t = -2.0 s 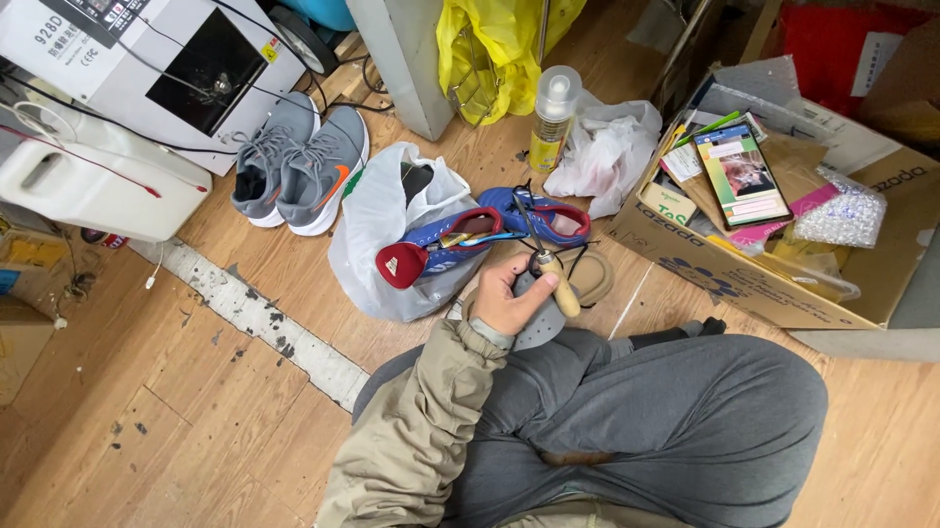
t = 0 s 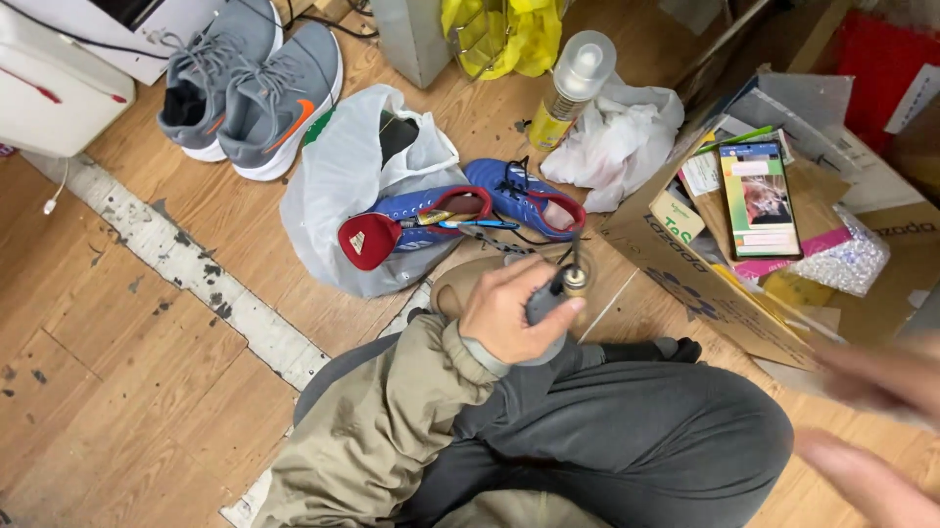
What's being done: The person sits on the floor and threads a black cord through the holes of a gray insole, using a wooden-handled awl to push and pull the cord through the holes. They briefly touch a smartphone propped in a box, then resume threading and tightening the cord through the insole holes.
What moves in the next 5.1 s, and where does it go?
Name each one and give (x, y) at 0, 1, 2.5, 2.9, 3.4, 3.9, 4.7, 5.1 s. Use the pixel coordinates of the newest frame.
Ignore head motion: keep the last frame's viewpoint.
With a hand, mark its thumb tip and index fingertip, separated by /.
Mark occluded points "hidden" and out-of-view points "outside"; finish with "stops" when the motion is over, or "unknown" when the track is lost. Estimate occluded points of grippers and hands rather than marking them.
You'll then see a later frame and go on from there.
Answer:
gray perforated insole: (543, 315) (549, 267) (542, 227) (549, 252) (535, 223) (544, 241) stops
black cord: (567, 257) (585, 248) (561, 245) (564, 266) (549, 238) (557, 236) stops
wooden-handled awl: (573, 282) (609, 275) (608, 290) (632, 292) (573, 287) (571, 278) stops
left hand: (576, 300)/(566, 290) (550, 266)/(551, 246) (551, 267)/(551, 266) (534, 258)/(530, 216) (518, 255)/(505, 235) (526, 261)/(515, 241) stops
right hand: (799, 459)/(827, 339) (566, 257)/(563, 261) (564, 262)/(565, 262) (577, 278)/(585, 280) (576, 298)/(571, 288) (574, 284)/(575, 278) stops

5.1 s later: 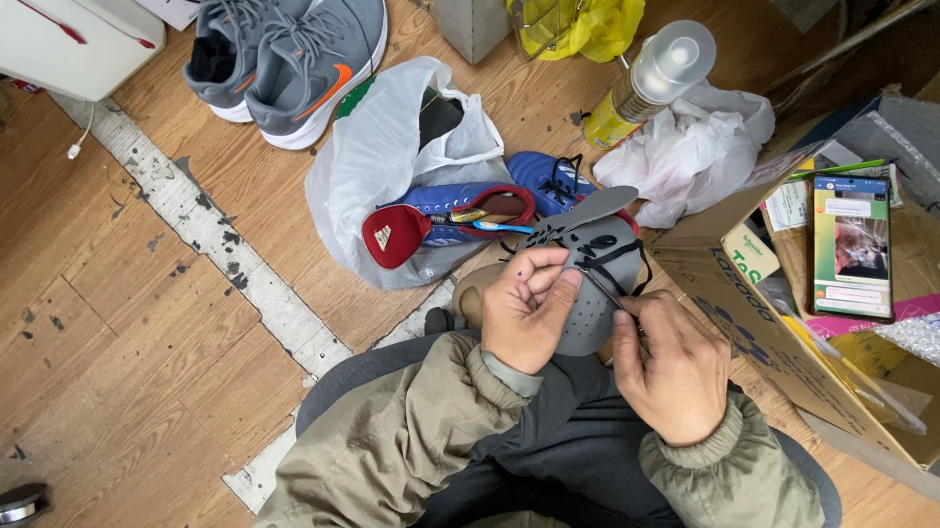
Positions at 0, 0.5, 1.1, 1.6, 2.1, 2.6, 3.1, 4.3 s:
black cord: (614, 258) (614, 250) (604, 248) (602, 248) (603, 243) (610, 238) (609, 239) (598, 243)
right hand: (628, 316)/(628, 309) (622, 318)/(622, 308) (621, 310)/(611, 311) (623, 308)/(615, 310) (622, 312)/(611, 313) (618, 315)/(601, 316) (620, 311)/(603, 311) (624, 315)/(611, 316)

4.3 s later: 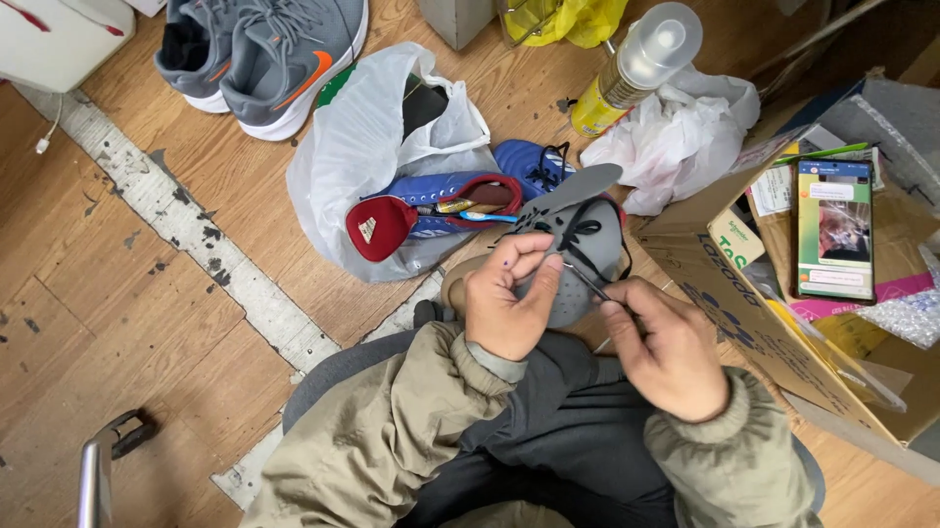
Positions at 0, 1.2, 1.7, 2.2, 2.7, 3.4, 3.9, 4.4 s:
gray perforated insole: (585, 246) (570, 260) (569, 262) (578, 281) (578, 245) (577, 257) (572, 251) (562, 257)
black cord: (585, 235) (581, 252) (581, 257) (591, 268) (598, 260) (592, 273) (586, 275) (609, 259)
wooden-handled awl: (604, 298) (842, 197) outside (696, 304) (605, 329) (657, 327) (659, 334) (744, 363)
left hand: (554, 263)/(555, 244) (551, 266)/(544, 244) (546, 268)/(543, 245) (554, 270)/(550, 251) (575, 284)/(581, 270) (557, 276)/(567, 263) (552, 276)/(563, 261) (546, 274)/(545, 254)
right hand: (612, 306)/(599, 309) (786, 218)/(904, 194) (887, 200)/(937, 231) (651, 284)/(662, 258) (594, 280)/(589, 278) (620, 285)/(609, 280) (621, 291)/(612, 290) (696, 305)/(701, 313)

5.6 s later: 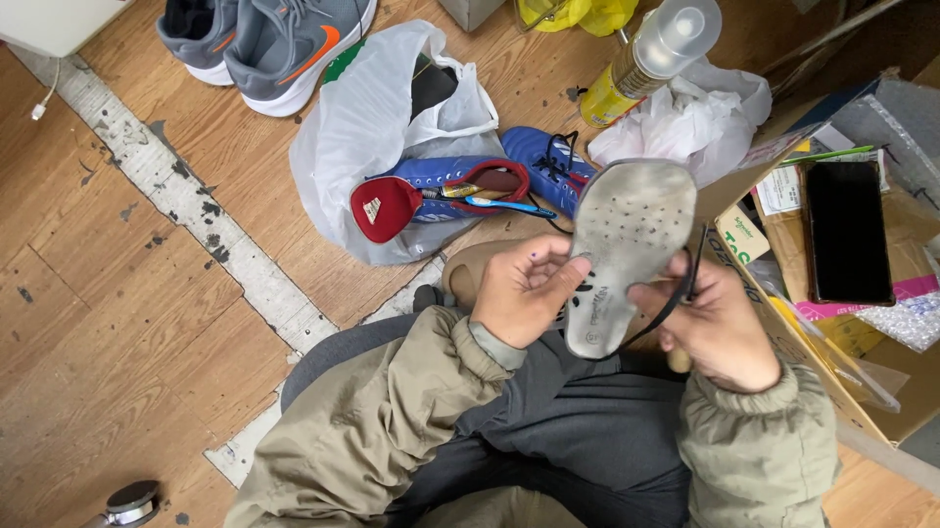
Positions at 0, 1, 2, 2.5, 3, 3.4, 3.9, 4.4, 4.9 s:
gray perforated insole: (626, 249) (568, 206) (565, 206) (573, 211) (573, 216) (616, 245) (590, 234) (593, 224) (561, 199)
black cord: (671, 301) (588, 285) (585, 285) (586, 285) (585, 289) (591, 301) (606, 283) (610, 275) (583, 269)
wooden-handled awl: (679, 352) (619, 281) (610, 280) (611, 279) (666, 306) (619, 306) (664, 290) (671, 294) (613, 269)
left hand: (585, 263)/(583, 260) (562, 236)/(547, 240) (558, 251)/(561, 265) (570, 253)/(575, 276) (568, 252)/(571, 282) (589, 267)/(569, 303) (587, 275)/(588, 295) (585, 269)/(583, 293) (555, 242)/(560, 261)
right hand: (637, 291)/(659, 296) (617, 282)/(615, 282) (617, 287)/(600, 291) (619, 289)/(602, 290) (619, 290)/(615, 287) (607, 274)/(600, 273) (622, 276)/(617, 277) (637, 271)/(631, 259) (616, 272)/(617, 271)

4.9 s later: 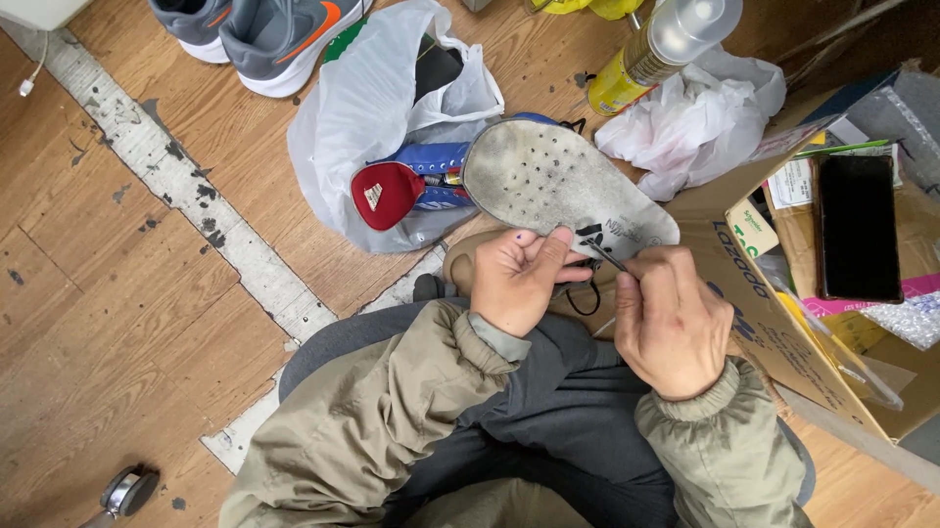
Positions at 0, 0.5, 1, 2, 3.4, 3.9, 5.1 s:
right hand: (623, 269)/(623, 267) (618, 268)/(621, 267) (621, 280)/(609, 288) (618, 268)/(621, 268) stops

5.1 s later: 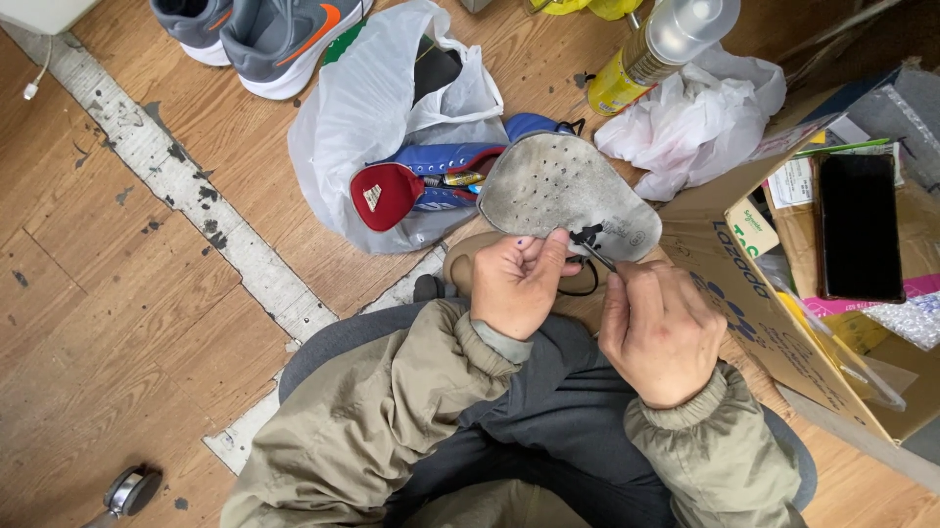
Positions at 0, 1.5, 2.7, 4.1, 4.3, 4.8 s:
gray perforated insole: (568, 197) (567, 196) (565, 196) (587, 204) stops
black cord: (586, 255) (584, 249) (585, 226) (631, 241) (626, 240) (614, 254)
wooden-handled awl: (611, 265) (608, 265) (626, 264) (634, 305) (621, 294) (642, 303)
left hand: (556, 238)/(566, 255) (554, 238)/(564, 255) (551, 238)/(561, 254) (579, 258)/(587, 252) (580, 266)/(582, 280) (578, 261)/(582, 277)
right hand: (617, 273)/(618, 270) (613, 270)/(615, 269) (633, 275)/(625, 274) (608, 265)/(601, 248) (608, 263)/(603, 260) (594, 275)/(607, 247)

